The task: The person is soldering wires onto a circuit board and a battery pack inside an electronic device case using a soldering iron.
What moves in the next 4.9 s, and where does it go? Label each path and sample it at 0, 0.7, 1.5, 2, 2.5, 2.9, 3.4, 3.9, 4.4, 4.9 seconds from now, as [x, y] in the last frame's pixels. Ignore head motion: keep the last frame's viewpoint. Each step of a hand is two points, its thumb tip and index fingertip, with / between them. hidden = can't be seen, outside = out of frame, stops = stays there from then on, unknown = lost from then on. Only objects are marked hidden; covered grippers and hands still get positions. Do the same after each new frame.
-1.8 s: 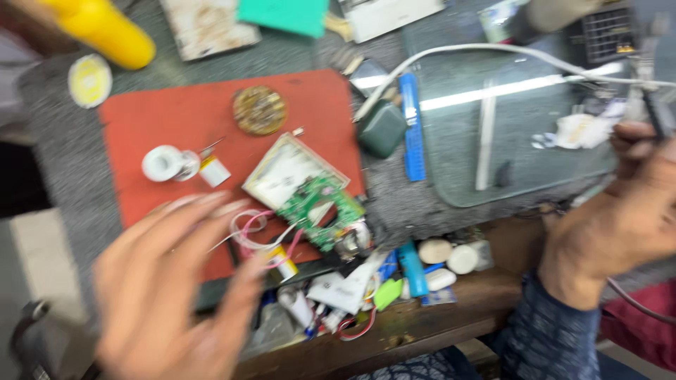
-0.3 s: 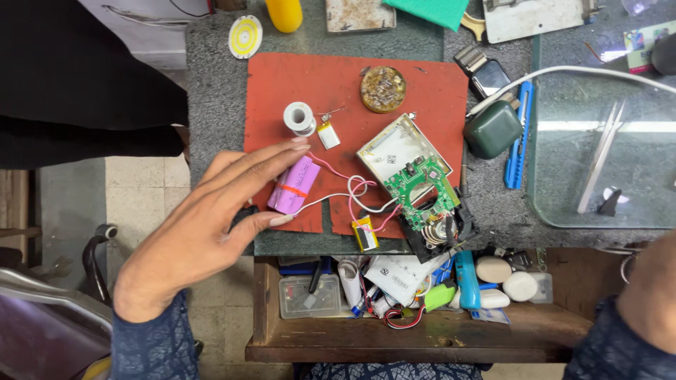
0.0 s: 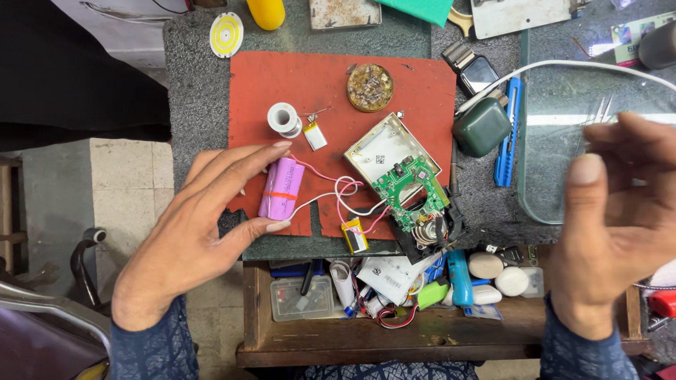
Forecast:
left hand: [281, 232]/[285, 150] [279, 228]/[269, 160] [294, 221]/[227, 200] [297, 222]/[234, 206] [293, 222]/[236, 209] [295, 225]/[239, 212] [291, 223]/[248, 213] [293, 223]/[252, 222] stops
right hand: [585, 157]/[617, 135] [463, 185]/[468, 161] [404, 249]/[422, 240] stops

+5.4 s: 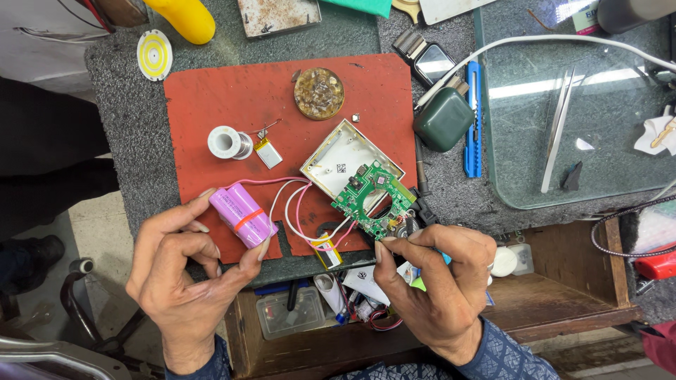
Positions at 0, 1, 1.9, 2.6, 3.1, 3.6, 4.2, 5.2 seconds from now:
left hand: [261, 240]/[214, 250] [262, 241]/[189, 239] [259, 242]/[172, 243] [261, 244]/[172, 242] [263, 244]/[177, 238] [261, 242]/[179, 237] stops

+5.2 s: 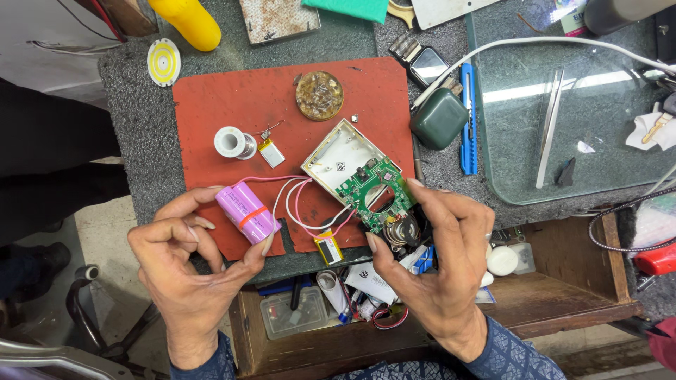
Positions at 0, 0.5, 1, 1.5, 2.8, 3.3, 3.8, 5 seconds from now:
pink battery pack: [248, 213] [248, 212] [248, 211] [247, 210] [243, 212] [233, 198] stops
left hand: [263, 236]/[189, 230] [262, 236]/[189, 229] [263, 235]/[190, 227] [262, 235]/[189, 226] [261, 240]/[195, 212] [315, 244]/[290, 211] [321, 233]/[325, 201] [332, 227]/[331, 204]
right hand: [374, 236]/[413, 184] [374, 239]/[409, 181] [373, 239]/[407, 181] [373, 238]/[407, 180] [627, 150]/[667, 123] unknown

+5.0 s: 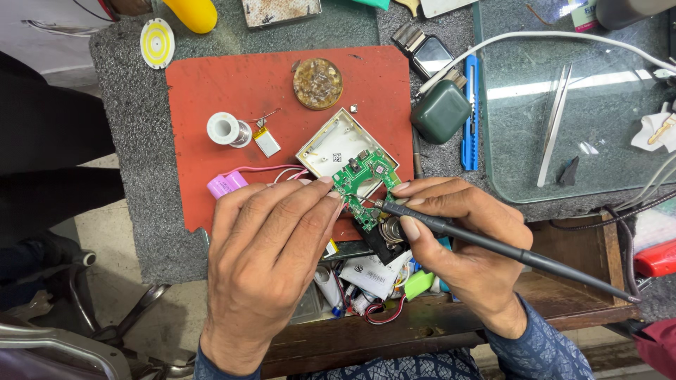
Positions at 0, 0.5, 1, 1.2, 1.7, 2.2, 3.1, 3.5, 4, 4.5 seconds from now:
black soldering iron: [491, 244] [486, 249] [489, 252] [484, 254] [498, 251] [497, 252] [491, 252] [488, 253] [484, 258] [489, 256]

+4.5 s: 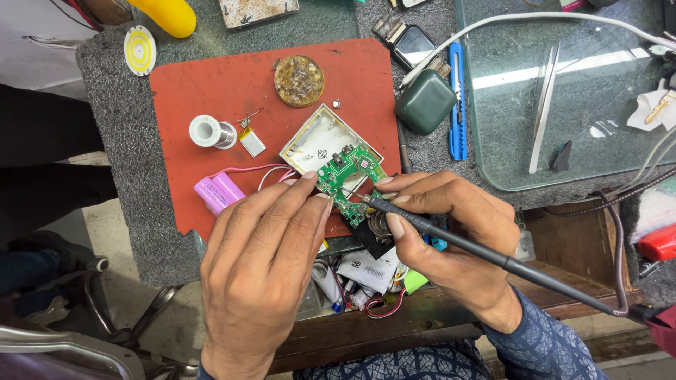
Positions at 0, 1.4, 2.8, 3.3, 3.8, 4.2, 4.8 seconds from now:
pink battery pack: [221, 193] [221, 193] [221, 193] [221, 193] [224, 210] [226, 207] [229, 207]
black soldering iron: [480, 250] [547, 247] hidden hidden hidden hidden hidden
right hand: [390, 216]/[407, 204] [474, 188]/[495, 176] unknown

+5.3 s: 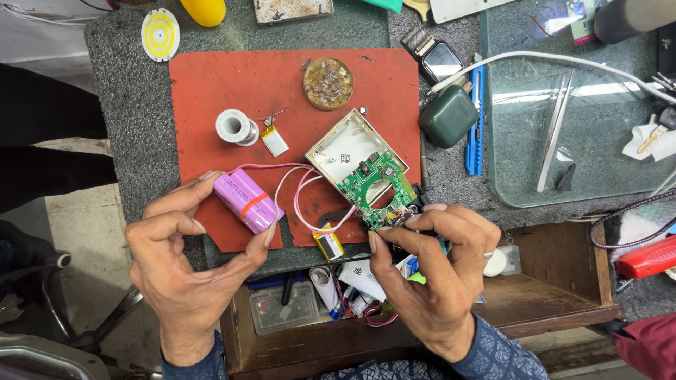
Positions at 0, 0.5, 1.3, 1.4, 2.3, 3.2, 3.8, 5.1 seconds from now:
green circuit board with speaker: [379, 193] [385, 190] [387, 190] [387, 191] [388, 188] [390, 185] stops
left hand: [274, 227]/[191, 220] [270, 227]/[197, 222] [272, 224]/[202, 225] [272, 223]/[202, 224] [272, 222]/[208, 225] [271, 221]/[214, 232] stops
right hand: [373, 239]/[388, 233] [373, 234]/[409, 207] [375, 231]/[434, 198] [374, 230]/[436, 195] [375, 230]/[438, 193] [375, 229]/[445, 194] stops

